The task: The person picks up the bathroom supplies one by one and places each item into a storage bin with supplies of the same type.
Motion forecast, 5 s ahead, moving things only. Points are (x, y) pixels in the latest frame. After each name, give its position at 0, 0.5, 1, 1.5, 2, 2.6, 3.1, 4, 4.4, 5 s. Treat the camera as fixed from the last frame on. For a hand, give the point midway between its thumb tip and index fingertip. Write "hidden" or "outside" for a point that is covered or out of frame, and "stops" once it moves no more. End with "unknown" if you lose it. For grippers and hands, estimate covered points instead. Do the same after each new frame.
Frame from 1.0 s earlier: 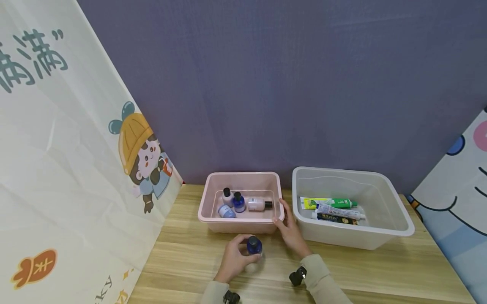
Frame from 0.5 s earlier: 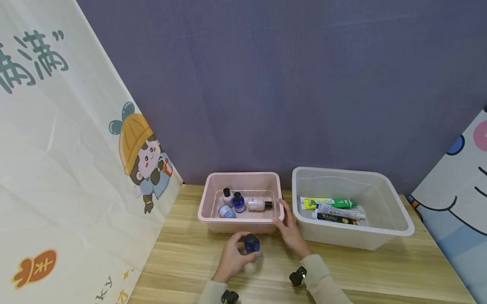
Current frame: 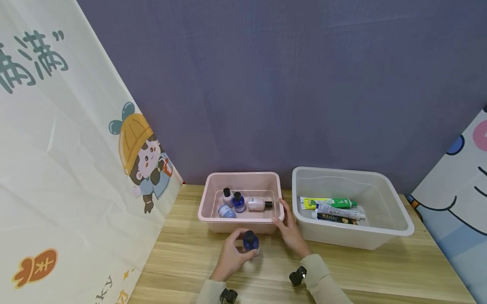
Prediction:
blue bottle with black cap: (251, 243) (250, 240) (247, 236) (245, 230) (242, 222) (241, 213) (239, 206) (241, 198) (240, 193) (243, 187)
left hand: (257, 244) (255, 243) (253, 238) (250, 231) (247, 223) (245, 215) (244, 208) (246, 200) (246, 193) (250, 189)

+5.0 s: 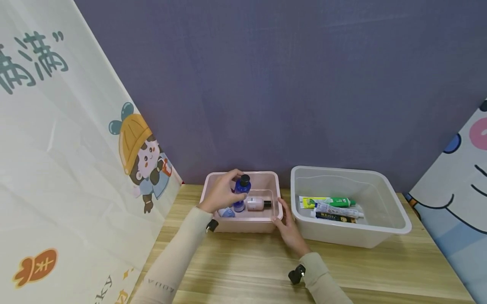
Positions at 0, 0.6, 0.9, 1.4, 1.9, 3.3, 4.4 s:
blue bottle with black cap: (242, 187) (245, 185) (246, 185) (244, 183) (244, 184) (247, 202) (256, 212)
left hand: (249, 188) (251, 186) (251, 187) (250, 186) (251, 186) (252, 202) (251, 198)

